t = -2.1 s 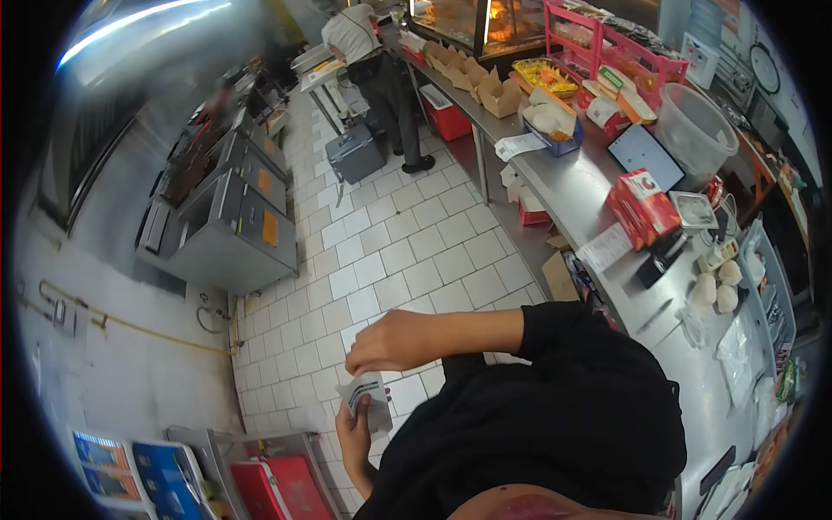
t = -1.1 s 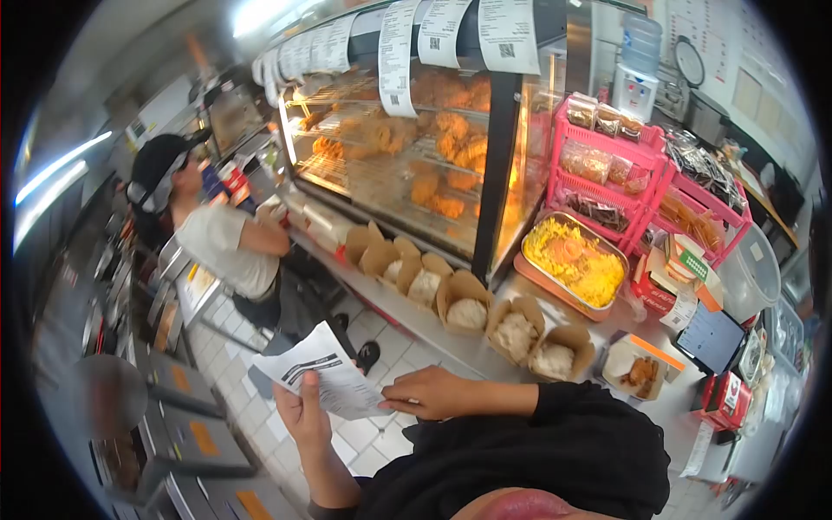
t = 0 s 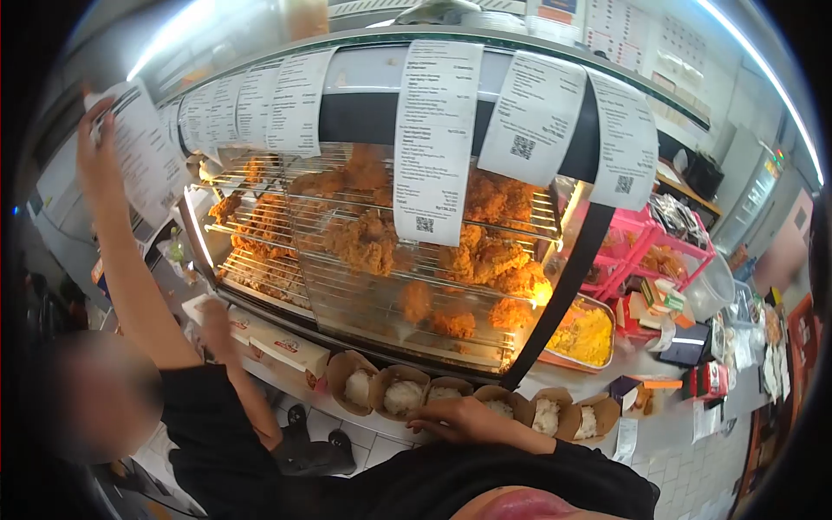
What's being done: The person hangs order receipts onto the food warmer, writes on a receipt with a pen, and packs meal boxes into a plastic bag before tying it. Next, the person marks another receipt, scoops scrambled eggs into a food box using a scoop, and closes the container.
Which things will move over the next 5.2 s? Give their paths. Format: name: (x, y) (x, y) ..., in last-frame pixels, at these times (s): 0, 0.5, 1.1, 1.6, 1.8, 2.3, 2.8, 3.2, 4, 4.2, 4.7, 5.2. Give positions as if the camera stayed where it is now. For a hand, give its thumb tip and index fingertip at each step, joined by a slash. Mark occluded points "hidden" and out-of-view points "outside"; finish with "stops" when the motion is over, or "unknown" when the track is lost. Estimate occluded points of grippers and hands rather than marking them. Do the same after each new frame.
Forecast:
order receipt with black header bars: (140, 149) (119, 166) (106, 169) (133, 167) (133, 172) (135, 172) (199, 128) (226, 125) (273, 119) (273, 113) (295, 123) (153, 152)
white order receipt: (299, 104) (299, 104) (299, 104) (299, 104) (299, 104) (299, 104) (306, 106) (395, 94) (461, 115) (444, 131) stops
white Spicy Chicken order receipt: (257, 107) (257, 107) (257, 107) (257, 107) (257, 107) (257, 107) (257, 107) (314, 92) (342, 115) (358, 113) (368, 103) (251, 134)
white order receipt: (225, 112) (225, 112) (225, 112) (225, 112) (225, 112) (225, 112) (225, 112) (258, 116) (294, 127) (298, 116) (328, 111) (312, 108)
left hand: (112, 114)/(107, 100) (100, 156)/(94, 145) (93, 148)/(90, 146) (112, 161)/(112, 152) (117, 159)/(116, 150) (133, 122)/(144, 114) (226, 80)/(239, 71) (271, 69)/(278, 55) (328, 65)/(340, 45) (322, 44)/(325, 42) (315, 41)/(327, 25) (165, 88)/(174, 75)
right hand: (420, 428)/(413, 421) (414, 423)/(409, 419) (406, 422)/(403, 421) (293, 313)/(278, 304) (305, 321)/(291, 316) (258, 111)/(248, 97) (303, 54)/(314, 46) (388, 31)/(402, 28) (430, 33)/(448, 30) (362, 55)/(370, 40) (393, 41)/(406, 37) (210, 97)/(215, 81)

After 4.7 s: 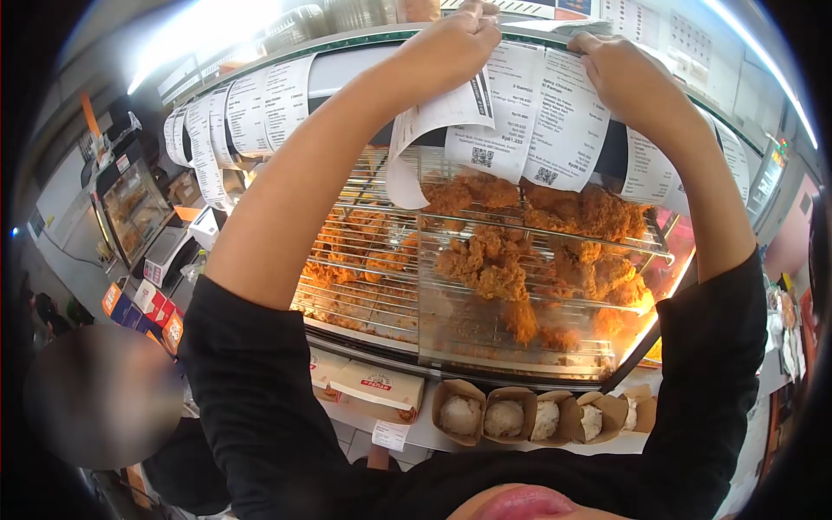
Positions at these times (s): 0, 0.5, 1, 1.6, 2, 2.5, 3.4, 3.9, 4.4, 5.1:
order receipt with black header bars: (435, 123) (191, 153) (284, 126) (321, 128) (192, 174) (192, 182) (217, 156) (244, 144) (241, 148) (168, 199)
white Spicy Chicken order receipt: (568, 120) (509, 134) stops
long white order receipt: (289, 101) (290, 120) (363, 114) (382, 125) (338, 141) stops
white order receipt: (248, 114) (248, 114) (314, 117) (359, 111) (349, 102) stops
white order receipt: (221, 127) (221, 127) (221, 127) (221, 127) (221, 127) (224, 129) (255, 123) (276, 127) (270, 126) (251, 137)
long white order receipt: (204, 153) (204, 153) (204, 153) (204, 153) (206, 163) (208, 173) (246, 161) (261, 164) (258, 157) (244, 153)
left hand: (487, 28)/(479, 12) (213, 64)/(224, 50) (312, 62)/(326, 47) (360, 55)/(363, 29) (198, 98)/(204, 87) (199, 108)/(205, 89) (225, 99)/(239, 74) (257, 82)/(281, 56) (253, 84)/(264, 60) (154, 139)/(154, 128)
right hand: (588, 58)/(586, 54) (299, 76)/(297, 58) (383, 52)/(385, 34) (426, 44)/(445, 33) (352, 21)/(365, 6) (239, 100)/(242, 91) (278, 80)/(280, 65) (321, 48)/(313, 52) (315, 51)/(312, 56) (197, 103)/(188, 99)

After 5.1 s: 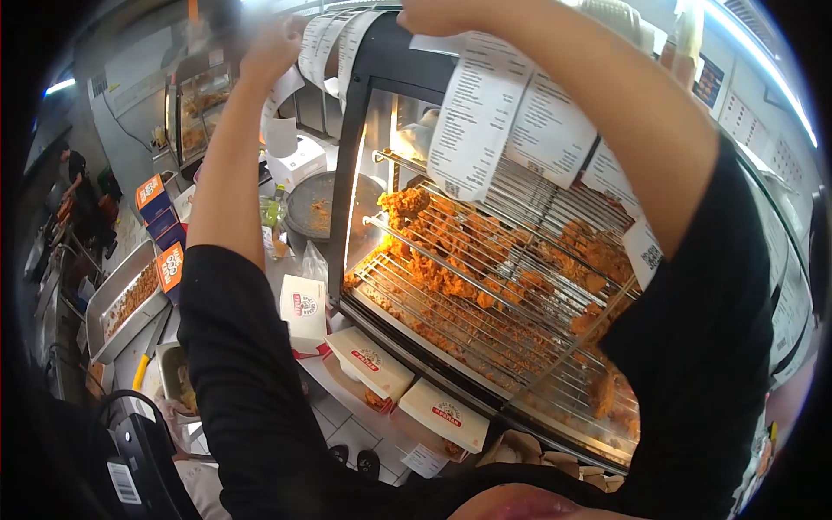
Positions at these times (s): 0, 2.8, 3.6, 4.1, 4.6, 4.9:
order receipt with black header bars: (281, 110) hidden (314, 70) (309, 66) hidden hidden
white order receipt: (329, 49) hidden (399, 63) stops
white order receipt: (311, 47) (311, 47) (357, 48) (353, 45) stops

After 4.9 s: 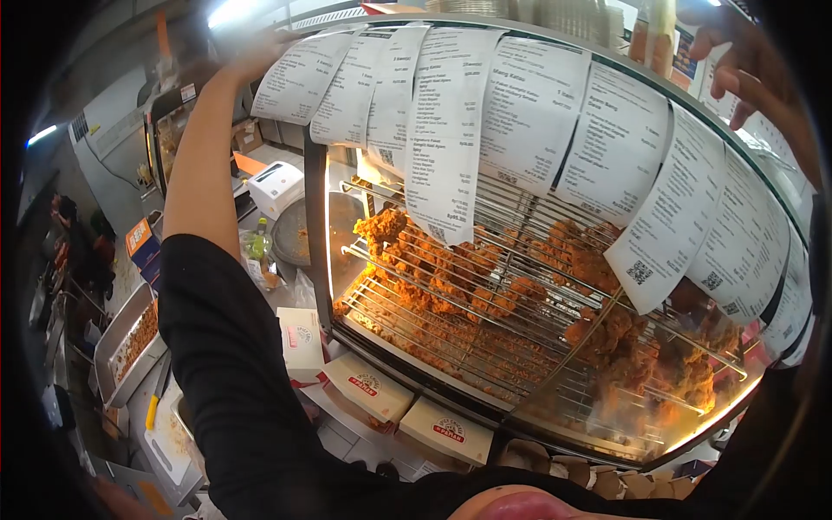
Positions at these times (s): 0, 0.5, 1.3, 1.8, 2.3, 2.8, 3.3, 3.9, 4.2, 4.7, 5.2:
left hand: (296, 50)/(302, 38) (250, 19)/(249, 4) unknown
right hand: (690, 56)/(678, 31) (749, 122)/(737, 94) unknown

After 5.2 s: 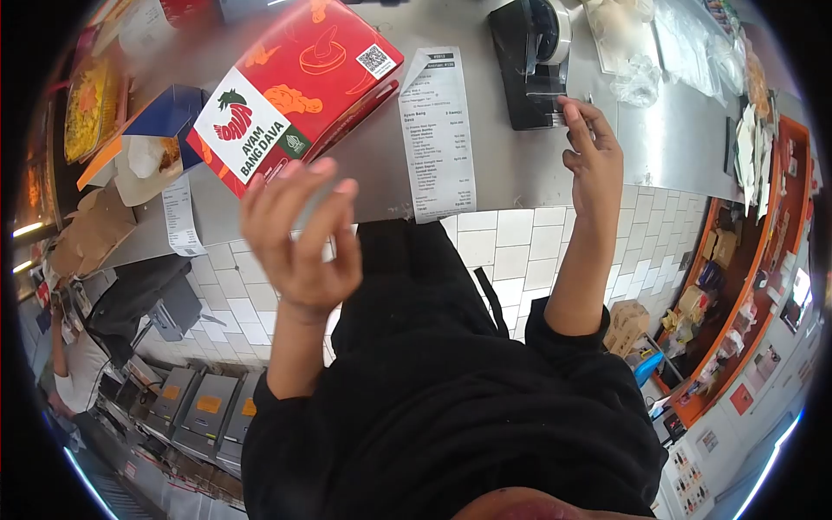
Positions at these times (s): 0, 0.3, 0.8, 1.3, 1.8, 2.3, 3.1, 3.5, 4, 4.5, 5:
red Ayam Bang Dava meal box: (296, 94) (296, 94) (316, 260) (324, 212) stops
red Ayam Bang Dava meal box: (358, 122) (358, 122) (358, 122) (358, 122) (281, 73) (290, 65) (294, 75) stops
ballpoint pen: (589, 135) (589, 135) (589, 135) (589, 135) (589, 135) (589, 135) (631, 182) (493, 145) (498, 205) (550, 175) (572, 87)
left hand: (355, 206)/(354, 189) (319, 156)/(263, 75) (304, 309)/(283, 241) (338, 214)/(308, 154) (312, 117)/(314, 57) (310, 115)/(317, 62) (468, 246)/(467, 196) (463, 247)/(465, 196) (459, 248)/(462, 205) (478, 254)/(474, 192) (534, 155)/(524, 99)
right hand: (566, 110)/(561, 110) (572, 151)/(563, 150) (574, 141)/(580, 131) (416, 107)/(413, 102) (350, 74)/(348, 75) (347, 97)/(380, 85) (614, 167)/(602, 125) (428, 123)/(445, 132) (440, 157)/(457, 170) (550, 146)/(565, 132) (706, 63)/(706, 57)

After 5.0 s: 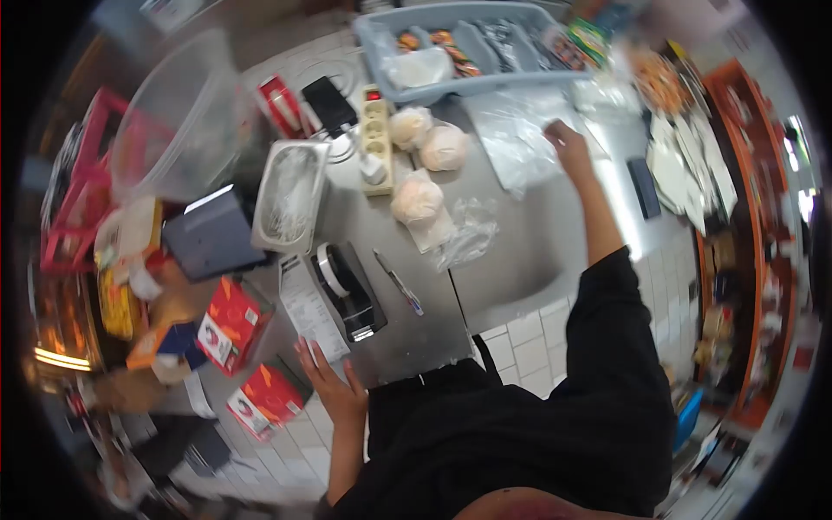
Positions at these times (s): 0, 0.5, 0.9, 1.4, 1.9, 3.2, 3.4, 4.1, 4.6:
clear plastic bag: (520, 136) (525, 129) (552, 156) (676, 107) (543, 259) (229, 498) (250, 517) (240, 493) (269, 487)
left hand: (349, 362)/(316, 340) (496, 317)/(511, 288) (559, 225)/(560, 176) (595, 207)/(584, 178) (431, 318)/(427, 299) outside/(216, 501) outside/(234, 518) (219, 513)/(222, 509) (238, 501)/(247, 502)
right hand: (551, 142)/(548, 135) (552, 132)/(552, 128) (584, 106)/(574, 97) (744, 159)/(749, 134) (659, 200)/(646, 171) (259, 509)/(261, 484) outside/(246, 519) (254, 490)/(242, 482) (268, 483)/(274, 489)

